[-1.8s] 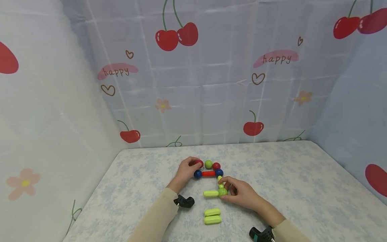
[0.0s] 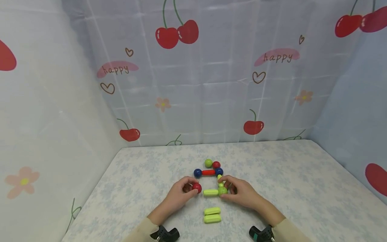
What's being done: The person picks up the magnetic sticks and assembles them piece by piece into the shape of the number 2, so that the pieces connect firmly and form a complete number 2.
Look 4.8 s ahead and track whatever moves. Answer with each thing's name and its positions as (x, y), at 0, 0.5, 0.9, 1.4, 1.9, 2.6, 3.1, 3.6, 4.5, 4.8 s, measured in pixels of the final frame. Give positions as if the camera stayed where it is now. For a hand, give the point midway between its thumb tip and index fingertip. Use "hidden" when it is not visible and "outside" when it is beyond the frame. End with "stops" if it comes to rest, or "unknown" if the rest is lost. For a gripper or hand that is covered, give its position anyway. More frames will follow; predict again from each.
left hand: (200, 186) (201, 189) (202, 190) (202, 190) (202, 189) (201, 188) (198, 181) (198, 165) (212, 160) (211, 161)

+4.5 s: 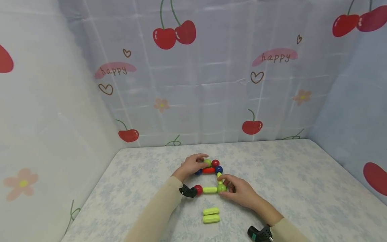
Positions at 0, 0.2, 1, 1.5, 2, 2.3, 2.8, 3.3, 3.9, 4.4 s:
lime green magnetic stick: (211, 211) (211, 211) (211, 211) (211, 211) (211, 211) (210, 211) (199, 204) (193, 198) (192, 196) (195, 197)
left hand: (210, 161) (210, 161) (205, 161) (210, 194) (211, 210) (209, 211) (198, 206) (193, 201) (192, 200) (199, 199)

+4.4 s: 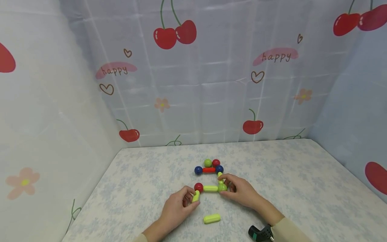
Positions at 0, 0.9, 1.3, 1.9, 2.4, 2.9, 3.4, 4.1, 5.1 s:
lime green magnetic ball: (208, 163) (208, 163) (208, 163) (208, 163) (208, 163) (208, 163) (208, 163) (207, 162) (197, 158)
left hand: (200, 199) (202, 201) (202, 200) (200, 199) (199, 195) (199, 166) (210, 158) (209, 161) (200, 156)

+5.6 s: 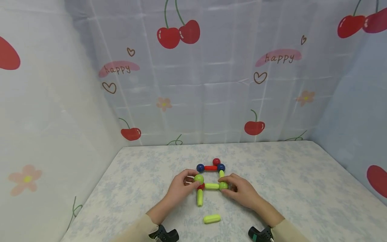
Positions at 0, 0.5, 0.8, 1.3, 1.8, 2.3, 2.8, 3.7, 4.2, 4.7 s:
lime green magnetic ball: (199, 179) (198, 201) (199, 206) (199, 209) (200, 209) (200, 209) (200, 209) (200, 209) (201, 208) (202, 204)
left hand: (202, 177) (202, 200) (203, 205) (204, 209) (204, 209) (204, 209) (204, 209) (205, 209) (206, 208) (207, 204)
right hand: (221, 187) (221, 186) (221, 187) (221, 186) (222, 184) (211, 179) (202, 183) (202, 183) (206, 179) (212, 191)

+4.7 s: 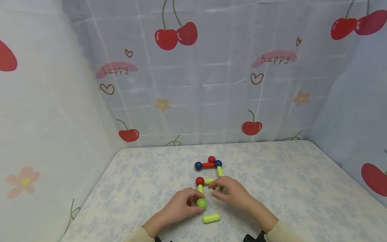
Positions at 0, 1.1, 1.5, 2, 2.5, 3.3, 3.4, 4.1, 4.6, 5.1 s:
lime green magnetic stick: (211, 218) (211, 217) (211, 215) (212, 207) (214, 200) stops
right hand: (211, 191) (215, 215) (215, 213) (217, 206) (218, 200) (218, 201) (218, 201) (218, 201) (219, 190) (220, 165)

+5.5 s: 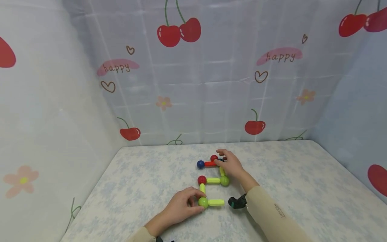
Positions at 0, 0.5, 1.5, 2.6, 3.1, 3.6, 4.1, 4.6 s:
red magnetic ball: (214, 158) (214, 158) (213, 158) (220, 156) (224, 174) (228, 192) (229, 198) (229, 198)
right hand: (217, 156) (215, 156) (215, 157) (221, 154) (224, 171) (227, 189) (229, 195) (228, 196)

